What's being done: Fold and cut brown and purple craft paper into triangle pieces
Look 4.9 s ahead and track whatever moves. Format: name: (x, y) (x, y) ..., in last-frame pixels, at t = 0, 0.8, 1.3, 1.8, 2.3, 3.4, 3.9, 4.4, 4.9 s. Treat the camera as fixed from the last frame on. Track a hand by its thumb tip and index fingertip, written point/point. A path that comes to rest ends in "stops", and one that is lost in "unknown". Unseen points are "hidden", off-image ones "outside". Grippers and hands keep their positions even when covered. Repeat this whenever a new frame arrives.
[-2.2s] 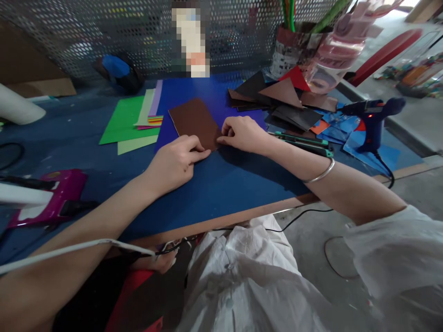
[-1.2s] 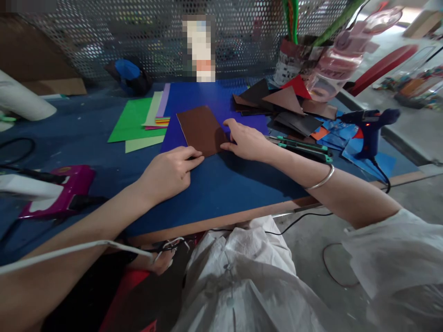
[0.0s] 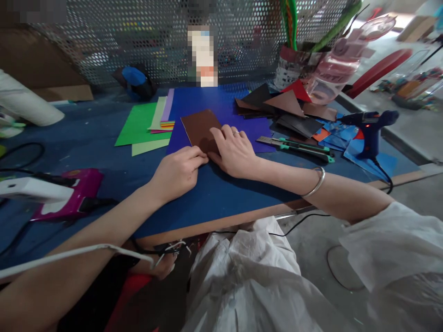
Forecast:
brown craft paper sheet: (204, 132) (205, 134) (208, 134) (210, 140) (204, 159) (218, 190) (220, 188) (219, 187) (219, 181)
green and black utility knife: (301, 148) (301, 148) (301, 148) (292, 144) (292, 162) (294, 196) (297, 198) (295, 200) (295, 205)
left hand: (197, 161)/(209, 163) (188, 166)/(200, 169) (188, 166)/(200, 168) (219, 132)/(226, 127) (223, 140)/(226, 145) (239, 170)/(241, 177) (236, 169)/(242, 176) (237, 170)/(240, 176) (247, 171)/(246, 180)
right hand: (213, 150)/(215, 133) (230, 148)/(223, 131) (243, 137)/(227, 125) (294, 151)/(294, 140) (292, 171)/(290, 159) (291, 208)/(286, 191) (293, 209)/(287, 192) (293, 211)/(286, 194) (298, 213)/(287, 200)

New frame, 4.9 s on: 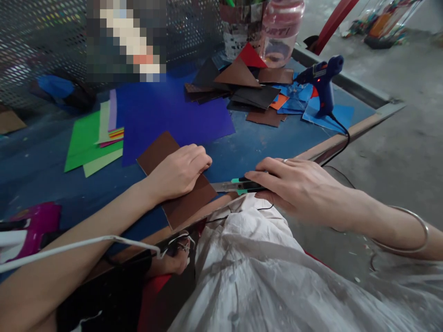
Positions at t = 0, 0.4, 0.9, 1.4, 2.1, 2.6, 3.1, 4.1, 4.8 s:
brown craft paper sheet: (176, 181) (186, 173) (181, 166) stops
green and black utility knife: (249, 185) (253, 171) (251, 175) (250, 178) (249, 179) (244, 182) (240, 186) (229, 192) (222, 196)
left hand: (205, 162)/(207, 171) (213, 150)/(210, 154) (205, 181)/(220, 165) (206, 182)/(223, 166) stops
right hand: (258, 190)/(250, 180) (263, 175)/(243, 165) (265, 180)/(243, 170) (269, 184)/(240, 175) (271, 183)/(240, 176) (267, 186)/(236, 179) (264, 188)/(232, 182) (256, 192)/(224, 188) (246, 196)/(220, 191)

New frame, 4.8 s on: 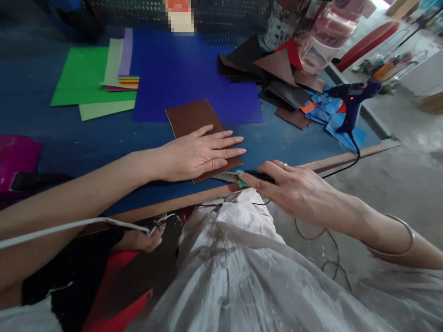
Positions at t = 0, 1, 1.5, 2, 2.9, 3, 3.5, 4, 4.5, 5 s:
brown craft paper sheet: (203, 138) (203, 139) (201, 138) (202, 138) (207, 145) (207, 145) (202, 140) (171, 99) (160, 76) (176, 98)
green and black utility knife: (251, 177) (243, 179) (237, 179) (236, 181) (277, 109) (274, 110) (293, 121) stops
brown paper triangle: hidden hidden hidden hidden hidden hidden hidden (214, 151) (223, 111) (240, 61)
left hand: (228, 161)/(244, 152) (227, 161)/(245, 152) (227, 161)/(244, 152) (227, 162)/(245, 153) (195, 117)/(204, 105) (191, 115)/(199, 105) (192, 119)/(179, 93) (131, 68)/(125, 62) (107, 57)/(100, 43) (135, 77)/(128, 69)
right hand: (266, 184)/(241, 173) (260, 186)/(236, 176) (256, 186)/(232, 176) (253, 187)/(229, 178) (279, 118)/(275, 98) (267, 120)/(267, 112) (225, 144)/(231, 147) (227, 121)/(226, 132) (232, 97)/(244, 111) (234, 53)/(226, 45)

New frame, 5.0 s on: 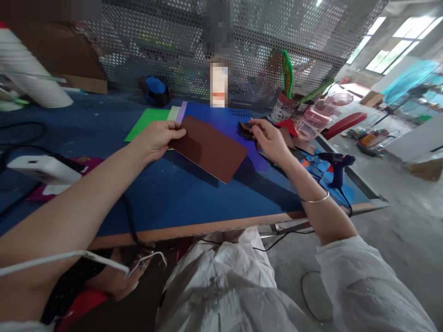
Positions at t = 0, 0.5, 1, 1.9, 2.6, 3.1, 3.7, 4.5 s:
brown craft paper sheet: (210, 148) (205, 155) (203, 172) (215, 176) (215, 165) (219, 166) (199, 131) (220, 189)
left hand: (189, 135)/(188, 131) (188, 134)/(186, 130) (199, 141)/(198, 135) (212, 167)/(220, 150) (209, 164)/(217, 151) (210, 168)/(216, 158) (205, 149)/(206, 146) (219, 176)/(222, 180)
right hand: (254, 129)/(248, 124) (242, 157)/(224, 143) (236, 160)/(224, 143) (234, 158)/(225, 164) (239, 154)/(230, 157) (243, 151)/(233, 152) (234, 160)/(225, 162) (247, 194)/(240, 196)

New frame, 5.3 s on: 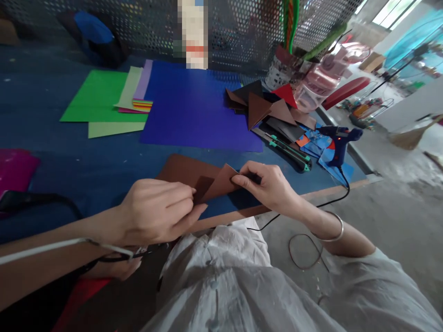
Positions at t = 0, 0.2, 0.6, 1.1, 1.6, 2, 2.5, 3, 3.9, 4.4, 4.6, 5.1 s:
brown craft paper sheet: (194, 179) (194, 179) (196, 174) (190, 177) (199, 176) (201, 175) (201, 174) (204, 175) (209, 176) (201, 180) (206, 174) (195, 175)
right hand: (231, 177)/(239, 183) (225, 175)/(234, 179) (224, 175)/(232, 179) (238, 181)/(246, 189) (238, 193)/(248, 201) (240, 192)/(249, 200) (242, 190)/(249, 201) (245, 194)/(253, 200) (252, 194)/(254, 194) (268, 199)/(256, 191) (259, 205)/(240, 193) (226, 224)/(223, 194)

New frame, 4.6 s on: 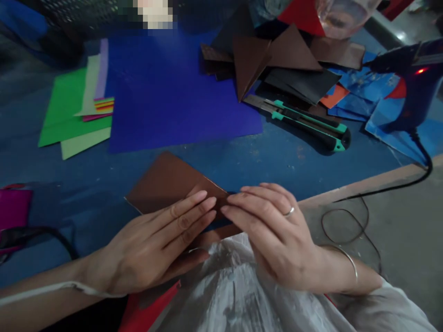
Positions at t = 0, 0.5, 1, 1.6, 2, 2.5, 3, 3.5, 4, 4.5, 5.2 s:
brown craft paper sheet: (176, 187) (169, 186) (173, 193) (173, 197) (168, 195) (175, 193) (174, 193) (177, 192) (178, 194) (179, 191) (175, 197)
left hand: (199, 242)/(216, 215) (200, 253)/(215, 214) (189, 270)/(192, 227) (153, 281)/(144, 240) (178, 265)/(193, 237) (198, 291)/(198, 252) (200, 285)/(196, 262) (195, 279)/(189, 257) (182, 275)/(173, 260) (188, 281)/(180, 257) (170, 275)/(162, 259)
right hand: (251, 224)/(223, 208) (217, 241)/(207, 206) (215, 242)/(208, 205) (215, 242)/(208, 206) (215, 241)/(209, 205) (202, 246)/(191, 228) (207, 235)/(202, 224) (246, 219)/(243, 219) (252, 220)/(246, 218) (187, 251)/(184, 234) (257, 228)/(242, 216)

